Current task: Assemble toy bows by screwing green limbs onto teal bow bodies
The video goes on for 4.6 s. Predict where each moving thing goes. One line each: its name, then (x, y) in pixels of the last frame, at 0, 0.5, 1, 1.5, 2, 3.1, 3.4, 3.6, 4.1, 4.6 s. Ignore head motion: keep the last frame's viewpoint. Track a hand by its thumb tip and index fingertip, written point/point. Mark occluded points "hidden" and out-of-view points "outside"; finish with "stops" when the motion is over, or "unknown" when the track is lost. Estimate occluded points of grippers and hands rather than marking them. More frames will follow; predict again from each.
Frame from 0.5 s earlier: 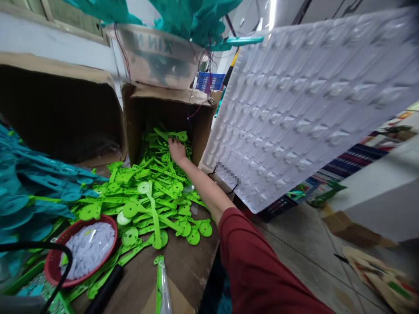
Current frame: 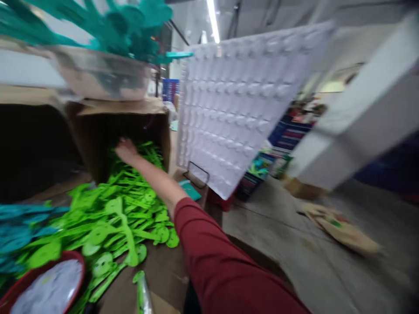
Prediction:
clear plastic blade insert: (147, 299) (147, 299) (147, 299) (147, 299) (147, 299) (147, 299) outside outside outside outside
green limb cover with round hub: hidden (134, 201) outside outside outside outside outside outside outside outside
green limb base half: (140, 297) (140, 297) (140, 297) (140, 297) (140, 297) (140, 297) outside outside outside outside
right hand: (106, 138)/(111, 135) (156, 166)/(150, 168) outside outside outside outside/(138, 312) outside outside (134, 307)/outside (135, 302)/outside

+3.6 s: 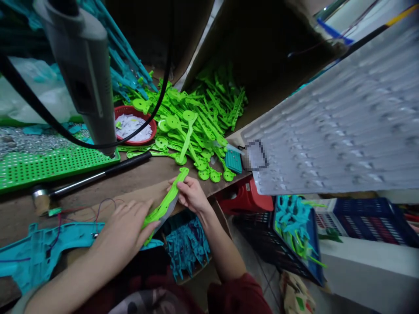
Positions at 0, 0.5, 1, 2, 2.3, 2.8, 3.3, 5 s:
clear plastic blade insert: (170, 209) (170, 205) (172, 206) (171, 209) (174, 211) (172, 210) (173, 215) (159, 207)
green limb cover with round hub: (165, 202) (165, 204) (167, 205) (162, 210) (165, 212) (163, 214) (163, 217) (154, 210)
grey hanging electric screwdriver: (86, 74) (86, 74) (86, 74) (86, 74) (86, 74) (86, 74) (86, 74) (117, 62)
left hand: (158, 222)/(157, 209) (162, 211)/(161, 214) (160, 216)/(159, 216) unknown
right hand: (176, 181)/(170, 183) (179, 175)/(171, 180) (180, 173)/(173, 181) (156, 216)/(156, 210) (154, 221)/(155, 212) (155, 222)/(159, 211) (156, 224)/(159, 211) (60, 91)/(74, 69)

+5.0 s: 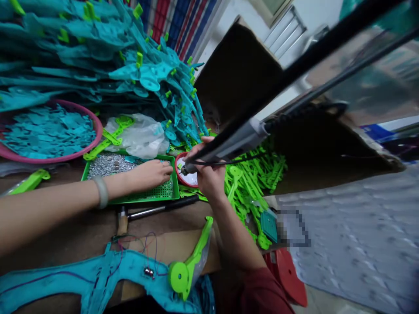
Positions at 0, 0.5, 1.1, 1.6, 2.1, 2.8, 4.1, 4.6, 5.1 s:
grey hanging electric screwdriver: (228, 147) (218, 165) (204, 164) (278, 225) (277, 225) (209, 166) (268, 218) (262, 215) (256, 211)
right hand: (191, 159)/(198, 144) (187, 165)/(192, 159) (180, 166)/(185, 159) (247, 212)/(253, 207) (246, 214)/(252, 205) (183, 166)/(187, 160) (238, 208)/(243, 201) unknown

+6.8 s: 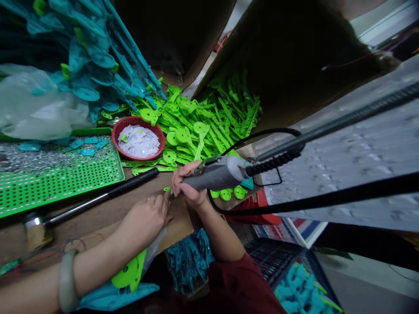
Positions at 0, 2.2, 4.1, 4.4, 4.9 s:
teal bow body with wires: (26, 294) (26, 294) (26, 294) (26, 294) (42, 271)
left hand: (165, 217)/(167, 199) (109, 293)/(129, 257) (102, 300)/(112, 268) outside/(3, 275) outside

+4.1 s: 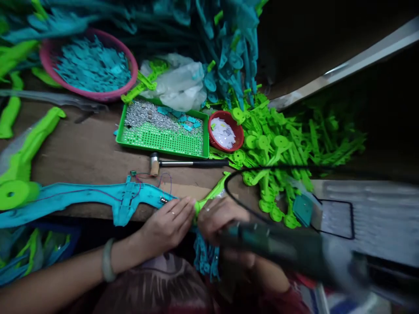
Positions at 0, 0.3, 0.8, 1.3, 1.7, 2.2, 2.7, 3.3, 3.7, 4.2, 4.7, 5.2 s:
teal bow body with wires: (127, 198) (127, 198) (136, 199) (131, 197) (128, 197) (130, 196) (126, 195) (126, 191) (118, 190) (118, 191) (122, 188) (119, 188)
left hand: (191, 226)/(197, 212) (131, 177)/(144, 179) (134, 216)/(141, 214) (124, 217)/(127, 205) (111, 199)/(136, 199) (141, 195)/(147, 198) (129, 200)/(137, 196) (127, 194)/(127, 192) (122, 205)/(126, 204) (122, 202)/(121, 201) (111, 210)/(118, 206) (125, 219)/(128, 205)
right hand: (225, 250)/(205, 225) (261, 161)/(264, 147) (159, 206)/(155, 182) (146, 196)/(145, 201) (143, 194)/(134, 195) (162, 191)/(154, 183) (148, 190)/(139, 192) (133, 198)/(127, 195) (126, 194)/(126, 195) (132, 198)/(120, 209) (130, 184)/(122, 188) (139, 191)/(136, 197)

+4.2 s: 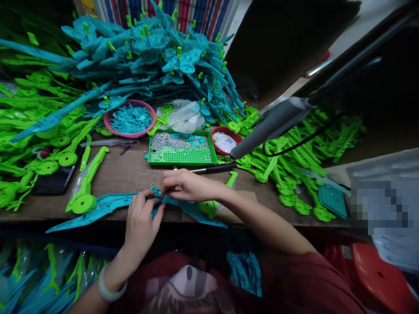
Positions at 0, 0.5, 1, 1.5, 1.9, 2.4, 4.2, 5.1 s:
left hand: (161, 203)/(160, 202) (155, 209)/(160, 204) (165, 215)/(165, 204) (161, 207)/(161, 207) (155, 213)/(168, 203) (154, 212)/(163, 204) (161, 209)/(165, 205) unknown
right hand: (170, 193)/(165, 200) (167, 186)/(161, 190) (172, 193)/(170, 197) (170, 187)/(167, 192) (163, 191)/(162, 194) (160, 190)/(159, 193) (174, 200)/(173, 198) outside

